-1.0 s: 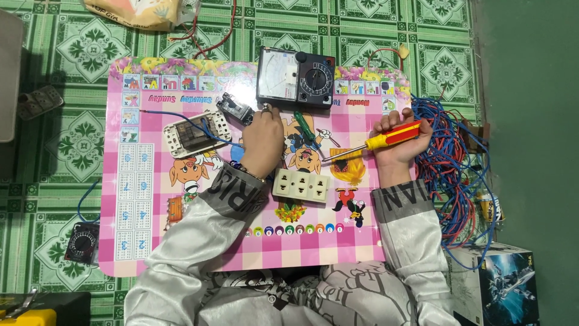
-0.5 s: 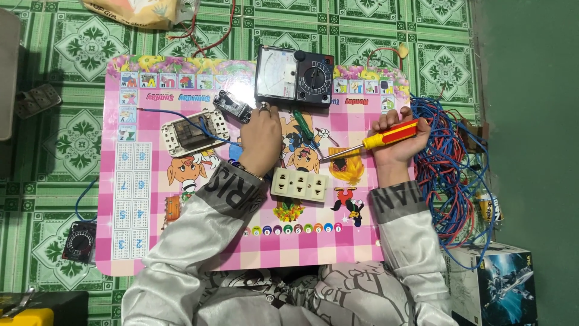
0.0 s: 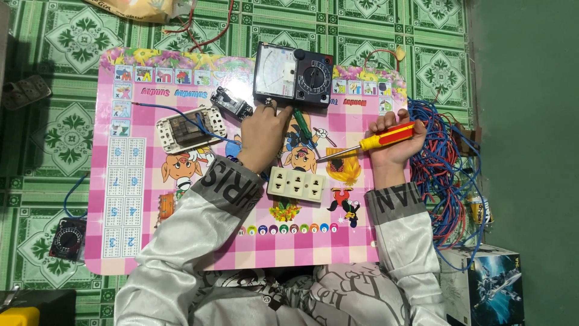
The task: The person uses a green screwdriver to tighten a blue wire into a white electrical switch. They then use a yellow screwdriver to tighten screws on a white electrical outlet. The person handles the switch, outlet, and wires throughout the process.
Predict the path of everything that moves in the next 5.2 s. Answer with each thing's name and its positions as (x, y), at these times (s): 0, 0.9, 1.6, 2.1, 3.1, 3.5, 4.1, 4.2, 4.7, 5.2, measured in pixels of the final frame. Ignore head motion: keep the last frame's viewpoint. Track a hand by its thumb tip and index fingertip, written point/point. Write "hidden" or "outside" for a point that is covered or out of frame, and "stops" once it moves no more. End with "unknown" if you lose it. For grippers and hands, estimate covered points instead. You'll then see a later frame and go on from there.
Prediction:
yellow and red screwdriver: (370, 143) (371, 144) (372, 143) (371, 144) (353, 172) (351, 176) (354, 176) (356, 177) (348, 178) (346, 181)
white triple electrical outlet: (296, 185) (297, 185) (296, 184) (297, 185) (313, 185) stops
left hand: (284, 118)/(287, 112) (291, 183)/(290, 180) (289, 179)/(286, 177) (286, 198)/(282, 182) (301, 197)/(298, 170) (301, 197)/(298, 172) (300, 195)/(296, 179) stops
right hand: (418, 122)/(402, 113) (418, 121)/(402, 114) (420, 120)/(401, 114) (419, 119)/(400, 116) (362, 165)/(368, 167) (363, 174)/(369, 174) (368, 175)/(374, 175) (371, 177)/(376, 178) (358, 177)/(365, 178) (353, 180)/(358, 182)

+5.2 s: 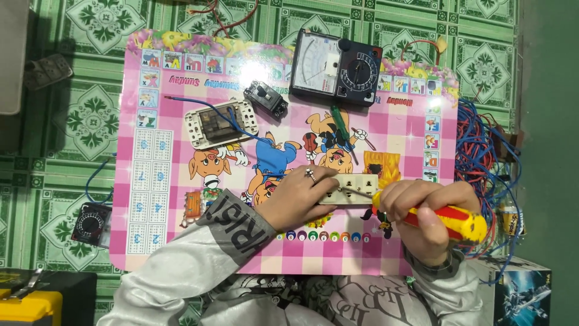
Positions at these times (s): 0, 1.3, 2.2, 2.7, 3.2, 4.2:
yellow and red screwdriver: (412, 208) (415, 210) (408, 189) (406, 192) (407, 197) (398, 194)
right hand: (422, 209)/(427, 210) (425, 215)/(429, 216) (448, 236)/(454, 198) (469, 241)/(446, 206) (451, 223)/(446, 229) (403, 221)/(440, 205)

